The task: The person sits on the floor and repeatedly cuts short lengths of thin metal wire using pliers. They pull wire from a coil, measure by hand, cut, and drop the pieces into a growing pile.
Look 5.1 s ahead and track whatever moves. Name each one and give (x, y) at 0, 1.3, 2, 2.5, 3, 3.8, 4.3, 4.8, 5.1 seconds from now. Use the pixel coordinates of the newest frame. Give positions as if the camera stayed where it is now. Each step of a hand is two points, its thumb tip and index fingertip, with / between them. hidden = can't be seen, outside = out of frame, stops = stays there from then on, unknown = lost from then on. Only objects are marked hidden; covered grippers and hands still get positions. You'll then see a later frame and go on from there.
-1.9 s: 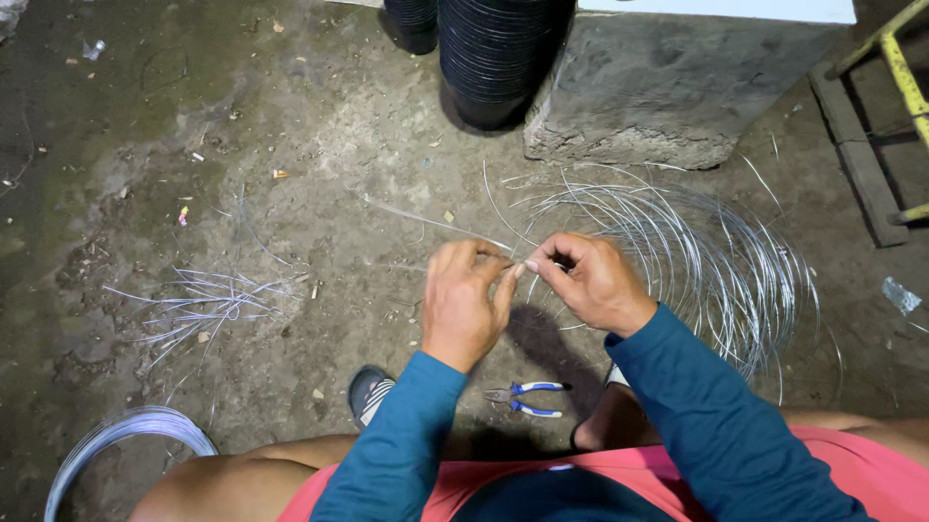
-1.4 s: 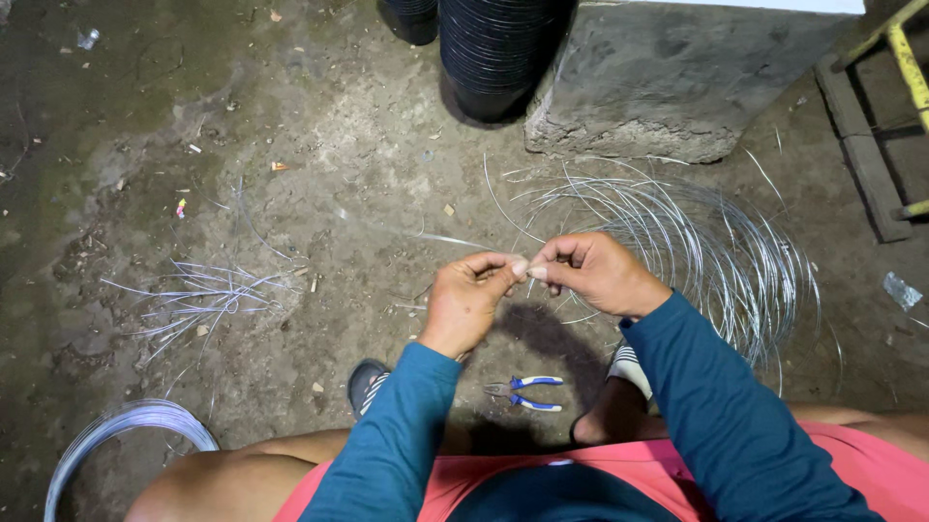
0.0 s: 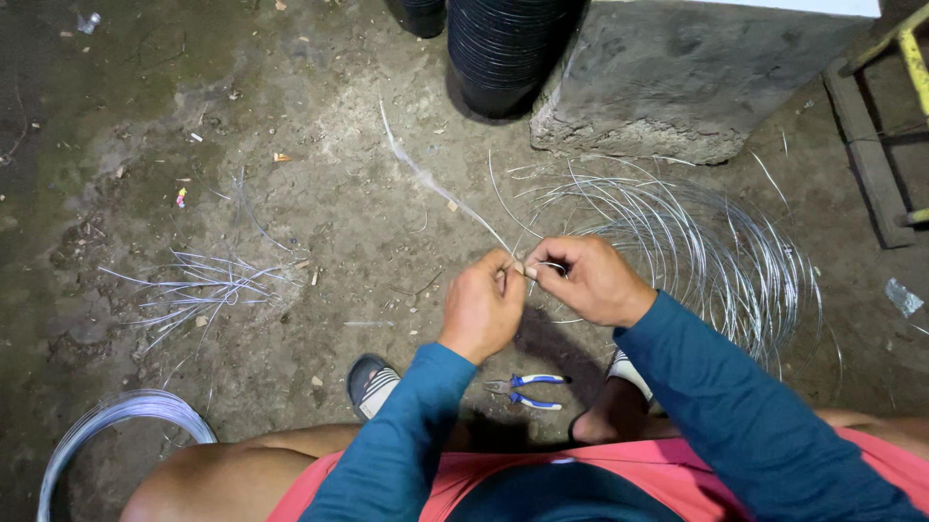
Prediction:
bunch of thin wire strands: (472, 218) (550, 309) (549, 308) (546, 316) (562, 308) (624, 227) hidden hidden hidden
left hand: (516, 273)/(511, 280) (545, 299)/(545, 313) (541, 313)/(544, 322) (533, 316)/(531, 296) (549, 312)/(553, 317) (483, 281)/(488, 282) (159, 296)/(149, 305) (201, 426)/(201, 405) (197, 394)/(197, 379)
right hand: (533, 274)/(532, 269) (571, 328)/(562, 296) (562, 318)/(557, 307) (557, 324)/(556, 308) (569, 284)/(574, 302) (740, 172)/(746, 195) unknown

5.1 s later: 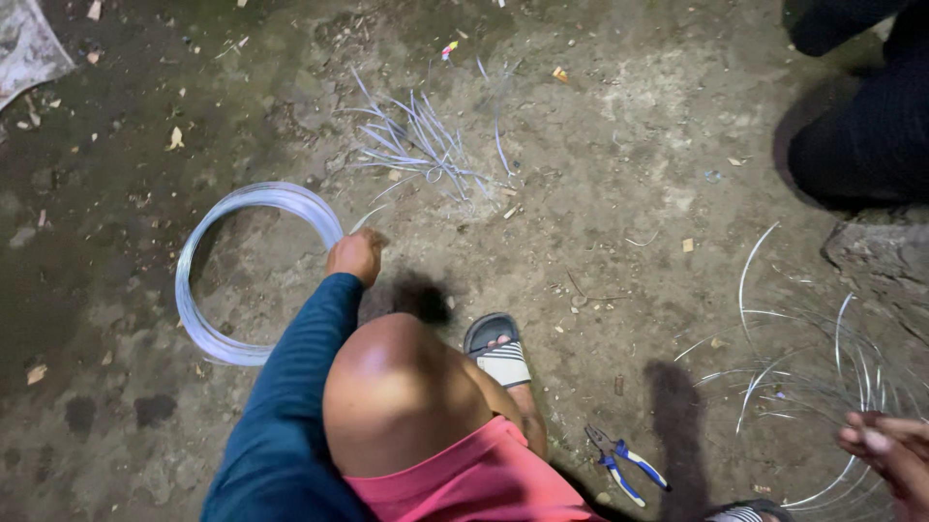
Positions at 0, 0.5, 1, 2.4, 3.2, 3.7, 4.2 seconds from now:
bunch of thin wire strands: hidden (849, 341) outside outside outside outside outside
single thin wire strand: (369, 216) (594, 173) (858, 306) hidden hidden hidden hidden
left hand: (381, 250)/(386, 237) (573, 194)/(553, 207) outside outside outside outside (928, 458)/(928, 486)
right hand: (857, 414)/(859, 415) (828, 350)/(847, 322) outside outside outside outside outside

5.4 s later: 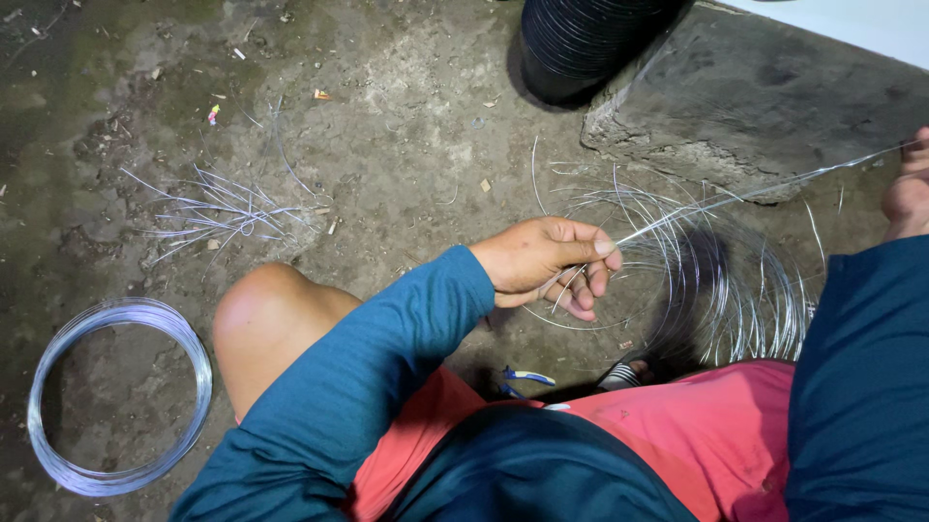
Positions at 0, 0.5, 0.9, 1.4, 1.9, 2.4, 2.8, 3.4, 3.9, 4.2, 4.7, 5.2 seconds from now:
bunch of thin wire strands: (711, 204) (684, 192) (638, 175) (687, 172) (698, 194) (635, 205) (645, 216) (646, 218) (646, 206) (612, 216) (640, 246) (603, 242)
left hand: (603, 247)/(614, 268) (594, 241)/(600, 260) (581, 215)/(584, 233) (549, 211)/(560, 201) (599, 230)/(607, 198) (622, 227)/(643, 200) (638, 233)/(647, 208) (627, 224)/(636, 205) (621, 219)/(624, 209) (602, 207)/(606, 194) (619, 259)/(627, 249) (601, 229)/(601, 229)
right hand: outside/(918, 95) outside/(906, 104) (834, 119)/(748, 121) (809, 145)/(779, 140) (715, 187)/(701, 195) (646, 209)/(640, 219) (650, 212)/(644, 225) (697, 205)/(695, 225) (692, 211)/(691, 180) (627, 283)/(620, 244) (631, 249)/(616, 244) (623, 278)/(608, 267)

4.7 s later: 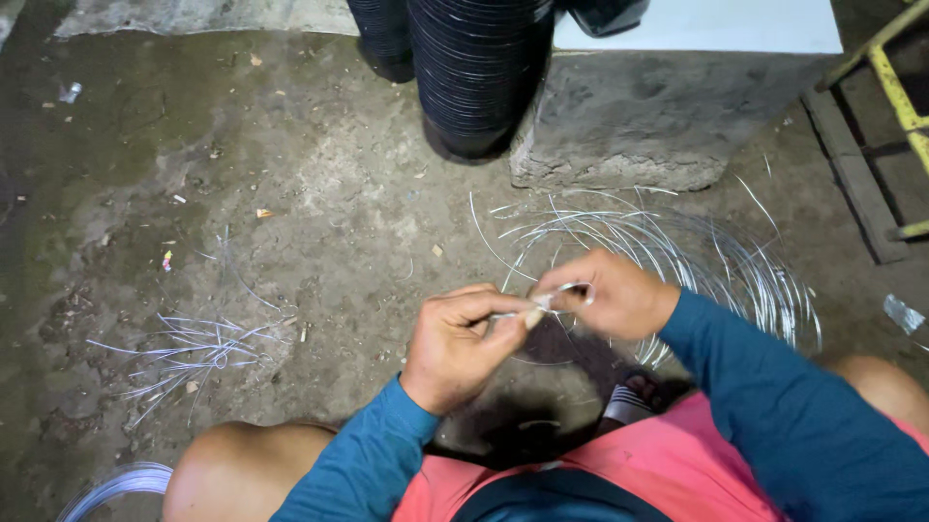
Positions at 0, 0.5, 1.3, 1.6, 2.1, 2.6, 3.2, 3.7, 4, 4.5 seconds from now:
bunch of thin wire strands: (543, 302) (516, 303) (514, 312) (547, 313) (547, 319) (523, 324) (517, 323) (513, 303) (506, 303) (502, 305)
left hand: (524, 321)/(530, 310) (507, 295)/(510, 293) (511, 303)/(515, 295) (530, 328)/(532, 318) (529, 325)/(530, 317) (516, 312)/(513, 311) (511, 314)/(509, 313) (505, 308)/(506, 309) (496, 293)/(493, 293) (492, 286)/(494, 291)
right hand: (538, 306)/(527, 303) (544, 330)/(529, 323) (540, 346)/(528, 341) (577, 293)/(564, 285) (583, 325)/(569, 316) (559, 365)/(547, 360) (556, 365)/(545, 358) (527, 334)/(519, 338) (531, 346)/(522, 345) (533, 333)/(528, 325)

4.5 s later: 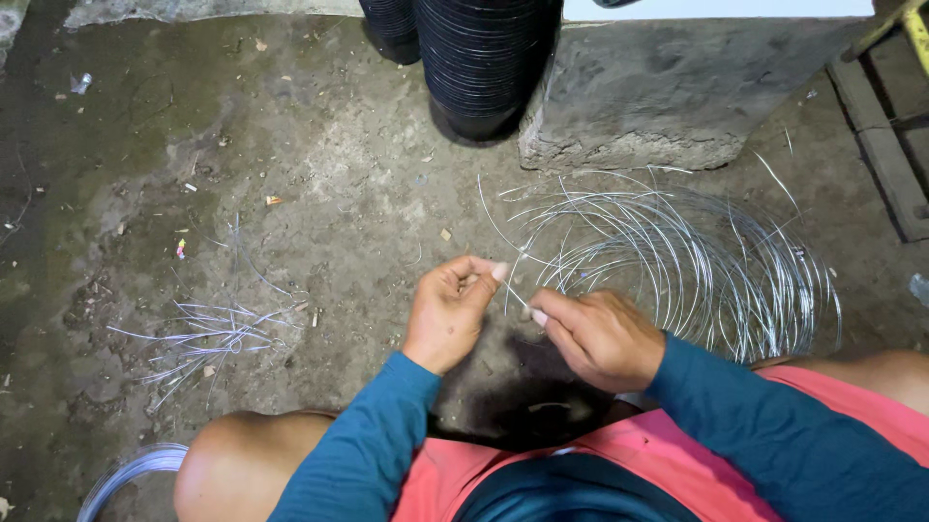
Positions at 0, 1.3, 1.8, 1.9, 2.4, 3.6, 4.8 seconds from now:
blue and white handled pliers: (546, 409) (546, 409) (546, 409) (546, 409) (546, 409) (506, 287) (487, 299)
bunch of thin wire strands: (512, 293) (404, 282) (484, 261) (450, 261) (456, 299) (415, 215) (441, 253)
left hand: (502, 273)/(504, 278) (411, 284)/(414, 284) (500, 322)/(511, 328) (498, 328)/(506, 327) (464, 319)/(471, 319) (449, 291)/(450, 283) (475, 309)/(481, 312)
right hand: (544, 321)/(539, 313) (834, 221)/(832, 222) (520, 360)/(510, 343) (518, 358)/(507, 340) (527, 385)/(518, 348) (526, 303)/(529, 286) (511, 307)/(515, 299)

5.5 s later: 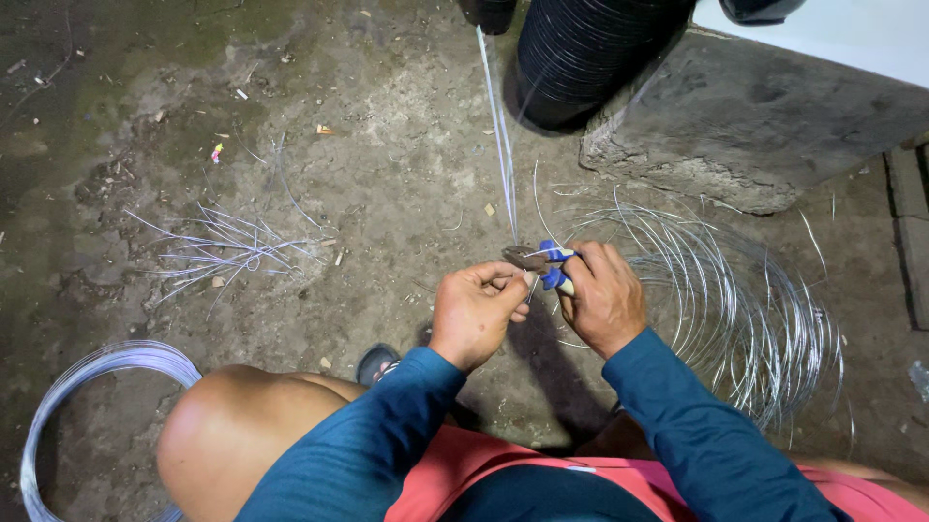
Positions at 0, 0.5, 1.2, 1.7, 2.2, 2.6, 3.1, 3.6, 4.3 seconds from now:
blue and white handled pliers: (546, 265) (555, 267) (575, 307) (572, 309) (570, 313) (569, 316) (572, 323) (577, 330) (541, 395)
bunch of thin wire strands: (508, 174) (503, 163) (605, 211) (606, 180) (583, 186) (591, 190) (590, 206) (601, 207) (553, 194)
left hand: (526, 277)/(529, 282) (518, 265)/(517, 265) (522, 284)/(525, 274) (523, 279)/(526, 279) (521, 280)/(534, 291) (517, 280)/(532, 294) (520, 287)/(532, 302) (528, 296)/(540, 310) (526, 287)/(531, 285)
right hand: (559, 281)/(567, 267) (548, 283)/(548, 271) (566, 331)/(566, 315) (564, 335)/(565, 317) (559, 338)/(562, 329) (554, 341)/(570, 342) (555, 341)/(565, 338) (559, 343)/(562, 335) (537, 396)/(545, 387)

